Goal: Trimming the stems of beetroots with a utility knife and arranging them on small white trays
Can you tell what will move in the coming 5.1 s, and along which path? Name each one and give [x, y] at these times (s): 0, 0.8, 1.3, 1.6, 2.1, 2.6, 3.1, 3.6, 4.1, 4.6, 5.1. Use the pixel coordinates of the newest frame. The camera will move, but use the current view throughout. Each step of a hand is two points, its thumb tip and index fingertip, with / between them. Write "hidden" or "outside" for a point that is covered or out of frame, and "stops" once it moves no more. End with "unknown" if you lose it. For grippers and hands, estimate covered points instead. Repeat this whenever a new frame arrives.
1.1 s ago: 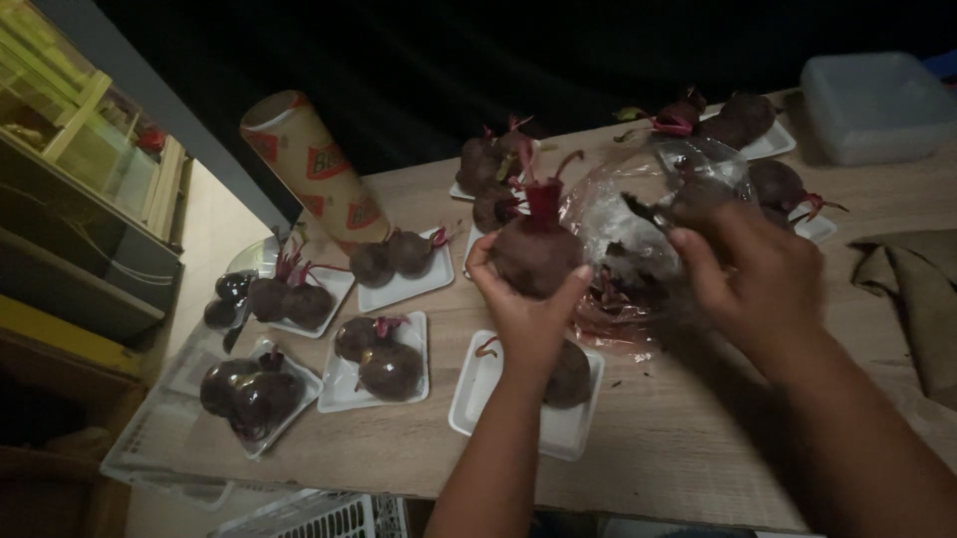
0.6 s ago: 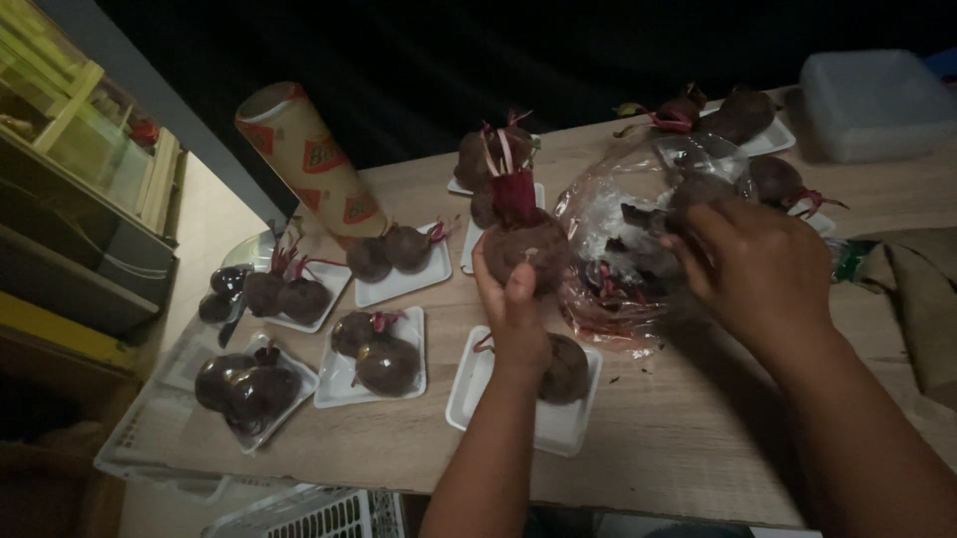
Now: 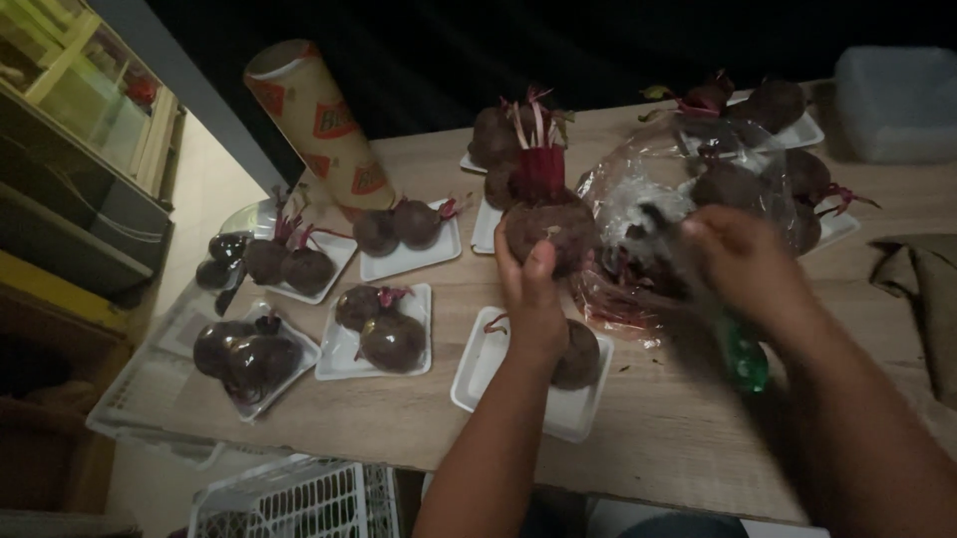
large beetroot with long red stems: [549, 229] [528, 229] [527, 230] [518, 242] [506, 252] [522, 239] [597, 229] [615, 217] [621, 240] [585, 237] [589, 236]
green-handled utility knife: [709, 299] [673, 203] [716, 211] [687, 221] [676, 232] [704, 207] [664, 266] [698, 260] [720, 254] [695, 259] [683, 246]
left hand: [544, 247]/[518, 208] [491, 239]/[532, 203] [487, 238]/[524, 205] [459, 245]/[538, 211] [459, 243]/[541, 225] [468, 237]/[555, 209] [554, 234]/[550, 209] [562, 231]/[564, 207] [585, 251]/[601, 214] [631, 270]/[554, 201] [634, 268]/[554, 194]
right hand: [693, 225]/[679, 237] [681, 237]/[657, 191] [709, 215]/[703, 173] [695, 248]/[668, 210] [703, 276]/[683, 208] [719, 230]/[710, 191] [629, 281]/[657, 228] [652, 264]/[674, 215] [673, 262]/[677, 223] [711, 265]/[714, 259] [697, 253]/[701, 228]

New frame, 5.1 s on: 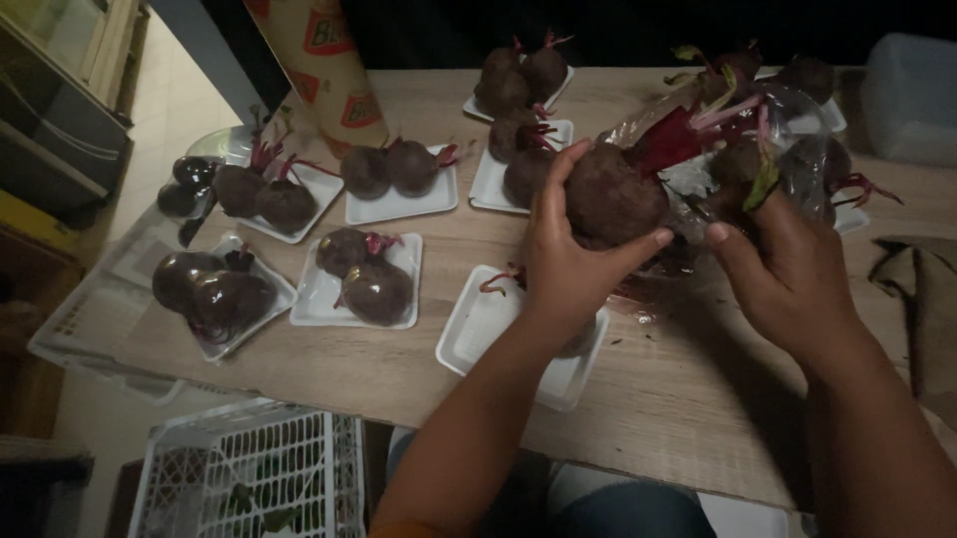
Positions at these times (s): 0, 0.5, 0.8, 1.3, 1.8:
large beetroot with long red stems: [616, 194] [628, 202] [622, 203] [594, 189] [610, 202]
green-handled utility knife: [706, 218] [709, 215] [712, 213] [723, 202] [702, 232]
left hand: [661, 235]/[584, 143] [671, 248]/[607, 150] [666, 241]/[596, 153] [620, 211]/[566, 152] [654, 236]/[583, 157]
right hand: [721, 228]/[728, 202] [718, 228]/[737, 219] [716, 222]/[742, 202] [730, 215]/[740, 196] [706, 243]/[714, 209]

